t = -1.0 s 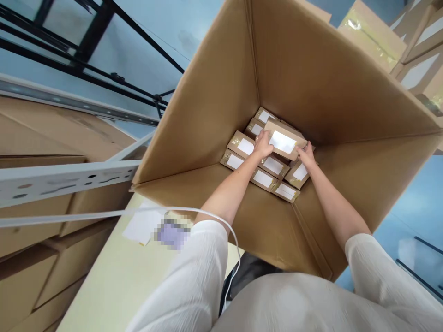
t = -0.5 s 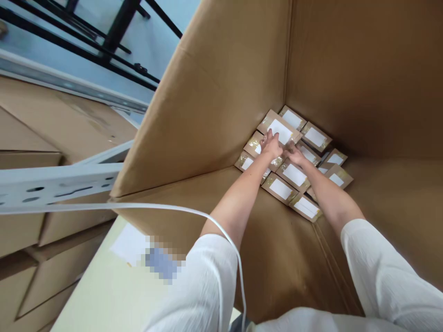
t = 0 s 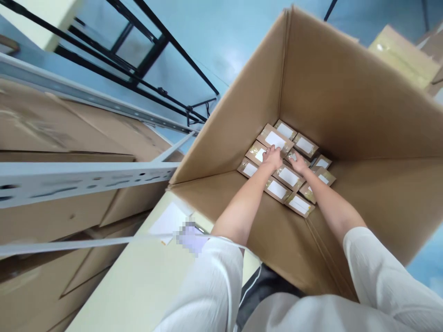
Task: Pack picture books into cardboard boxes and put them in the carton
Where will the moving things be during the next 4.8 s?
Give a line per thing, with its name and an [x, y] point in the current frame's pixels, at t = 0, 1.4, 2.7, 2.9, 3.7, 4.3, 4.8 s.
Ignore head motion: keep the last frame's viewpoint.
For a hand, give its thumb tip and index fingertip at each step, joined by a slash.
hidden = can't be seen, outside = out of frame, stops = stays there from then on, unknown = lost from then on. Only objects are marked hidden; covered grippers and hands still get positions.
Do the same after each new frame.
small cardboard box with white label: [276, 140] [238, 272] hidden hidden hidden hidden hidden
left hand: [280, 160]/[281, 151] outside/[171, 323] outside outside outside outside unknown

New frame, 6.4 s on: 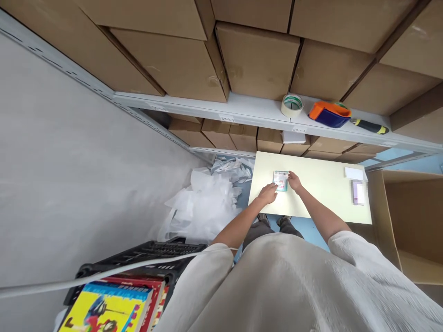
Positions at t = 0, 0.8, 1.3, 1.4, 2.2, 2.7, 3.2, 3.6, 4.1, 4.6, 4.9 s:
small teal and white picture book: [280, 182] [279, 180] [268, 179] [269, 179] [279, 177] [274, 177] [264, 166] [261, 161] stops
black and yellow utility knife: [370, 126] [370, 126] [370, 126] [370, 126] [370, 126] [370, 126] [370, 126] [370, 126] [370, 126] [363, 124] [358, 123]
left hand: [276, 193]/[279, 187] [280, 187]/[279, 180] [261, 185]/[263, 177] [262, 185]/[262, 176] [277, 180]/[277, 177] [270, 188]/[274, 182] [262, 187]/[266, 176] [258, 181]/[263, 171] [274, 180]/[279, 175] [306, 185]/[310, 182] [316, 193]/[319, 189]
right hand: [286, 178]/[287, 170] [284, 177]/[284, 178] [277, 183]/[276, 182] [277, 183]/[276, 181] [278, 180]/[277, 179] [278, 187]/[276, 183] [267, 188]/[265, 176] [264, 182]/[262, 171] [312, 169]/[310, 164] [374, 136]/[371, 129] [368, 130]/[365, 124]

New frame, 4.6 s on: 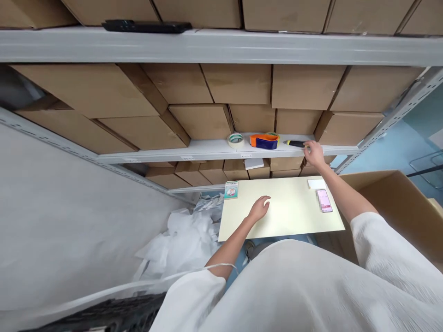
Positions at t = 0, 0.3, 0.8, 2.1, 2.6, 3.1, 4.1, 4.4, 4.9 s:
black and yellow utility knife: [296, 143] [296, 143] [309, 164] hidden [317, 212] stops
orange and blue tape dispenser: [264, 141] [264, 141] [264, 141] [264, 141] [265, 141] [266, 144] [303, 205] stops
left hand: [267, 203]/[272, 199] [278, 209]/[281, 204] [287, 210]/[290, 206] [286, 212]/[290, 209] [264, 204]/[268, 200] [261, 205]/[266, 201] [281, 218]/[284, 216] [281, 219]/[285, 216] [268, 215]/[273, 211]
right hand: [304, 149]/[302, 145] [301, 146]/[300, 142] [312, 170]/[312, 165] [304, 198]/[302, 195] [272, 150]/[271, 140] [272, 152]/[270, 147] [300, 213]/[300, 212] [301, 215]/[302, 214] [292, 205]/[291, 205]

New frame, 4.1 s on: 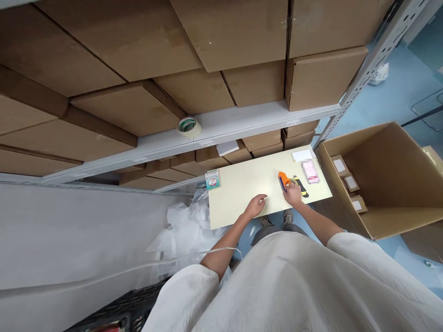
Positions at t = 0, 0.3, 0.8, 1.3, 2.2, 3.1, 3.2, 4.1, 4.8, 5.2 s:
translucent white foam wrapping sheet: hidden hidden hidden hidden hidden hidden hidden [172, 222] [233, 199] [243, 197]
left hand: [263, 200]/[268, 196] [263, 201]/[268, 197] [249, 200]/[254, 195] [231, 211]/[234, 204] [216, 250]/[214, 241] [193, 243]/[187, 238] [194, 242]/[188, 238] [182, 235]/[180, 226] [237, 207]/[236, 196] [243, 208]/[242, 195]
right hand: [284, 190]/[285, 189] [287, 192]/[287, 190] [273, 186]/[273, 184] [249, 191]/[249, 192] [219, 223]/[220, 225] [191, 227]/[193, 227] [191, 227]/[193, 227] [189, 212]/[190, 207] [257, 194]/[254, 189] [258, 198]/[257, 192]

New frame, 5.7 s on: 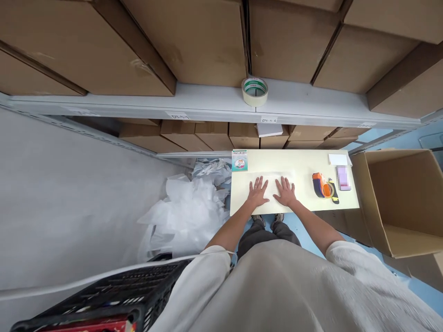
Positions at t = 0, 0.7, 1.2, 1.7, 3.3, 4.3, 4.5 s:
small teal and white picture book: [239, 161] [239, 161] [240, 162] [239, 162] [277, 187] stops
left hand: [268, 200]/[267, 180] [260, 198]/[263, 183] [243, 176]/[239, 166] [237, 171]/[238, 166] [273, 196]/[271, 183] [276, 200]/[282, 188] [278, 198]/[281, 189]
right hand: [274, 195]/[276, 180] [280, 195]/[283, 182] [246, 171]/[248, 164] [245, 166]/[247, 160] [286, 191]/[288, 187] [285, 194]/[282, 190] [285, 194]/[284, 192]

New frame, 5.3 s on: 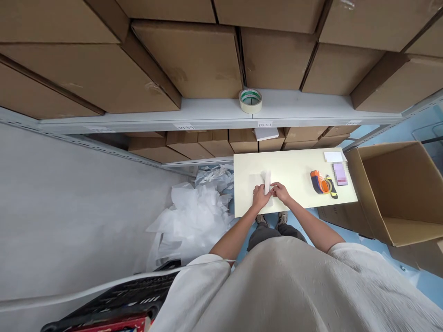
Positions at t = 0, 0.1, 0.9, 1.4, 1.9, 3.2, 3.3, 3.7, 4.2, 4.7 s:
small teal and white picture book: [267, 183] [264, 183] [260, 188] [260, 187] [273, 181] [277, 182] [277, 182] [277, 182] [276, 183] [273, 185]
black and yellow utility knife: [332, 188] [332, 188] [332, 188] [332, 188] [332, 188] [332, 185] [333, 184] [327, 178] [299, 186] [271, 181]
translucent white foam wrapping sheet: [265, 183] [263, 183] [260, 188] [260, 187] [273, 181] [277, 183] [277, 183] [277, 183] [276, 183] [273, 185]
left hand: [270, 192]/[266, 188] [264, 192]/[263, 190] [253, 193]/[250, 186] [256, 194]/[256, 190] [271, 190]/[269, 181] [302, 196]/[304, 190] [302, 196]/[304, 190] [301, 195]/[302, 188] [279, 197]/[281, 190] [254, 195]/[257, 188]
right hand: [273, 188]/[270, 187] [269, 189]/[265, 188] [269, 190]/[266, 186] [267, 191]/[267, 187] [278, 186]/[277, 183] [330, 192]/[330, 188] [331, 191]/[332, 186] [329, 183]/[322, 180] [300, 191]/[296, 188] [273, 184]/[273, 186]

